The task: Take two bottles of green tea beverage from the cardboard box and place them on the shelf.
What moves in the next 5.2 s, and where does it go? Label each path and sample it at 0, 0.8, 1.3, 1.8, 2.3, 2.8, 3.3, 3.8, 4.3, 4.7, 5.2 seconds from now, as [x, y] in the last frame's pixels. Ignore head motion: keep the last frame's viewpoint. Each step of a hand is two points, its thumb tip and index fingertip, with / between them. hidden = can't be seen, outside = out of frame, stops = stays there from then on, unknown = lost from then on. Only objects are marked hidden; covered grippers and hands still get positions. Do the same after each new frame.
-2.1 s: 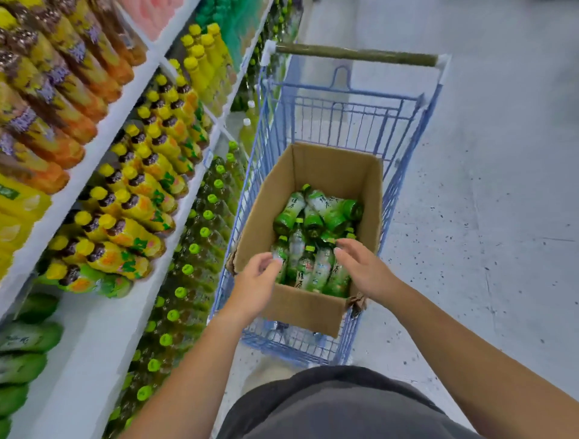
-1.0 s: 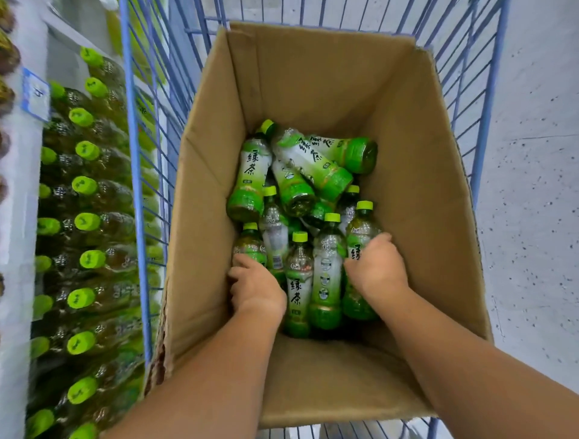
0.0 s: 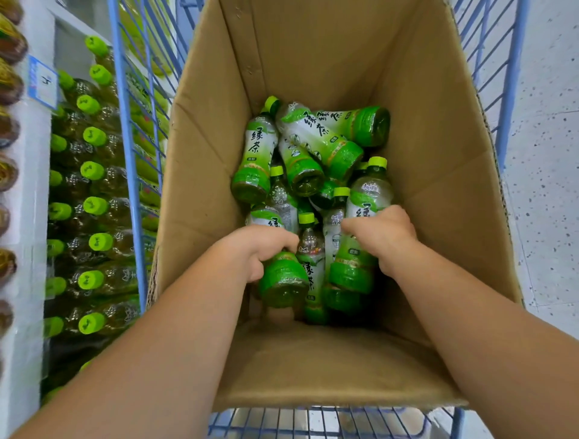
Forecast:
green tea bottle: [275, 253] [239, 211] [23, 336] hidden hidden hidden outside outside outside outside outside
green tea bottle: [364, 226] [363, 200] [481, 281] hidden hidden hidden outside outside outside outside outside
left hand: [295, 254]/[290, 250] [283, 218]/[249, 191] [207, 333]/[112, 184] unknown
right hand: [339, 221]/[359, 220] [337, 204]/[355, 182] [388, 282]/[454, 198] unknown

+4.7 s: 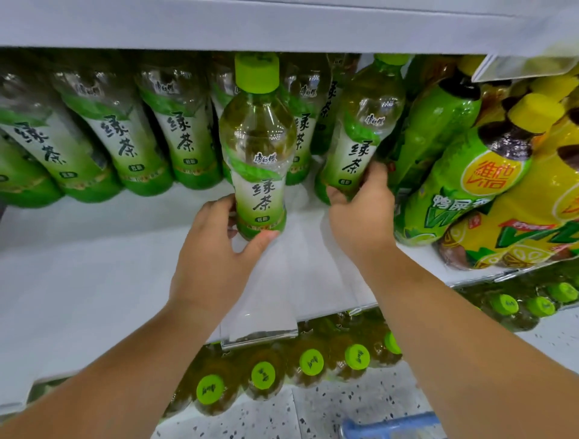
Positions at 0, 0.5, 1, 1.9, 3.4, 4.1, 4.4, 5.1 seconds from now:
green tea bottle: [259, 158] [258, 162] [260, 161] [38, 183] outside stops
green tea bottle: [362, 136] [348, 125] [346, 124] hidden hidden [339, 137] stops
left hand: [275, 231]/[247, 202] [276, 230]/[249, 200] [277, 224]/[251, 198] [69, 265]/[40, 242] outside unknown
right hand: [333, 189]/[355, 166] [328, 174]/[341, 147] [329, 169]/[343, 146] [23, 245]/[17, 209] outside/[26, 188] unknown

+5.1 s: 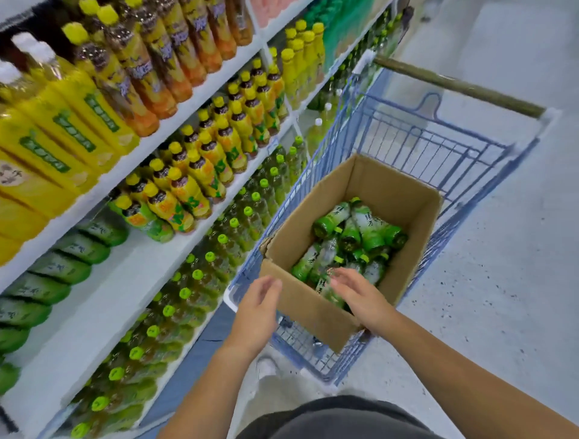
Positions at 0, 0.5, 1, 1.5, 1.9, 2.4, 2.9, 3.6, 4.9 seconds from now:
green tea bottle: [332, 219] [332, 219] [339, 211] [337, 218] [334, 222] [334, 223] [338, 234] [325, 227] outside
green tea bottle: [365, 226] [365, 226] [365, 222] [365, 224] [363, 226] [364, 232] [366, 242] [377, 241] [71, 365]
left hand: [282, 274]/[280, 270] [326, 228]/[324, 229] [342, 219]/[336, 211] [334, 226]/[331, 218] [333, 235]/[326, 220] [337, 241]/[326, 224] [344, 249]/[333, 239] [332, 250]/[322, 229] outside
right hand: [332, 276]/[334, 267] [364, 238]/[377, 240] [366, 223]/[377, 225] [358, 227]/[372, 226] [358, 230]/[370, 229] [356, 233]/[375, 230] [356, 245]/[361, 245] [361, 247]/[377, 247] [60, 391]/[69, 368]

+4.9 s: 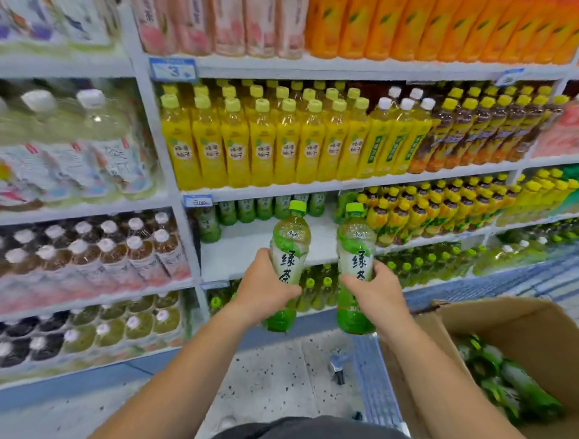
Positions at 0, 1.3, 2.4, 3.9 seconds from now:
green tea bottle: [288, 265] [237, 229] [228, 208] [231, 207]
green tea bottle: [356, 268] [265, 226] [255, 210] [255, 209]
left hand: [300, 289]/[283, 260] [248, 239]/[237, 226] [235, 237]/[227, 244] [234, 234]/[223, 237]
right hand: [341, 276]/[350, 268] [251, 242]/[260, 227] [247, 237]/[253, 226] [246, 230]/[251, 222]

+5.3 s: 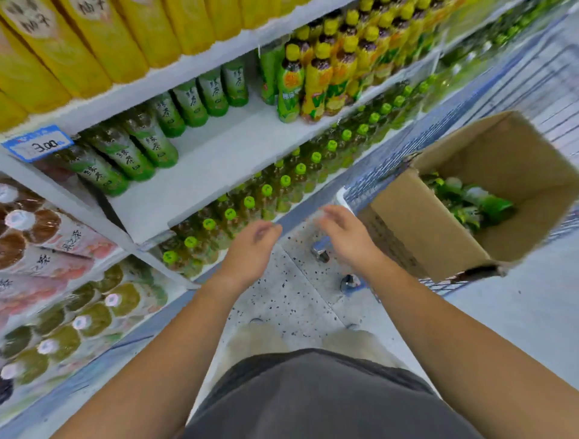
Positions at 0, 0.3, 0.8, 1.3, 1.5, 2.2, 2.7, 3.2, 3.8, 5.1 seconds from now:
green tea bottle: hidden [450, 190] [450, 190] [450, 190] [450, 190] [447, 195] [461, 180] [463, 176] [455, 179] [508, 134]
green tea bottle: [487, 203] [487, 203] [487, 203] [487, 203] [487, 203] [485, 199] [480, 198] [469, 202] [479, 206] outside
left hand: [283, 221]/[279, 219] [366, 207]/[354, 202] [476, 185]/[452, 186] [499, 157]/[477, 170] [486, 168]/[464, 176] [464, 192]/[440, 187] [475, 179]/[462, 184] [477, 179]/[471, 182] [468, 188]/[463, 187] [527, 148]/[510, 139]
right hand: [325, 213]/[328, 205] [418, 217]/[416, 209] [513, 205]/[501, 201] [507, 192]/[510, 193] [496, 187]/[497, 187] [480, 195]/[488, 200] [470, 195]/[474, 200] [460, 198]/[460, 204] [466, 203]/[472, 210] [578, 167]/outside

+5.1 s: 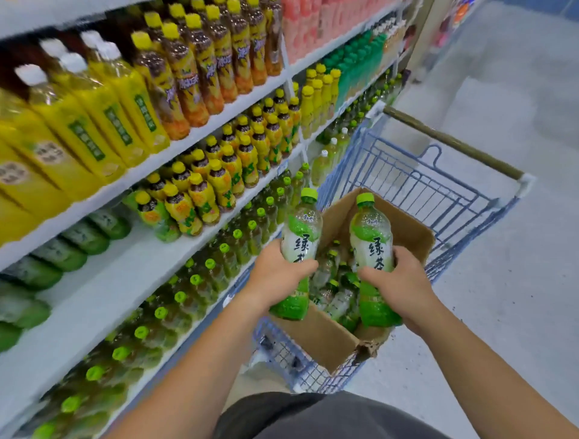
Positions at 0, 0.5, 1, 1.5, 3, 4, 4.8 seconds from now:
green tea bottle: [298, 255] [189, 381] outside outside [45, 293] [36, 277] [37, 279]
green tea bottle: [373, 260] [297, 327] [117, 387] [72, 339] [93, 266] [70, 255] [70, 256]
left hand: [315, 264]/[305, 256] [214, 379]/[190, 373] outside [22, 398]/outside [79, 314]/[51, 314] [63, 297]/[45, 309] [62, 295]/[46, 306]
right hand: [359, 269]/[374, 256] [277, 341]/[289, 321] [118, 397]/[122, 367] [73, 355]/[79, 330] [109, 299]/[104, 279] [85, 284]/[87, 264] [83, 282]/[86, 263]

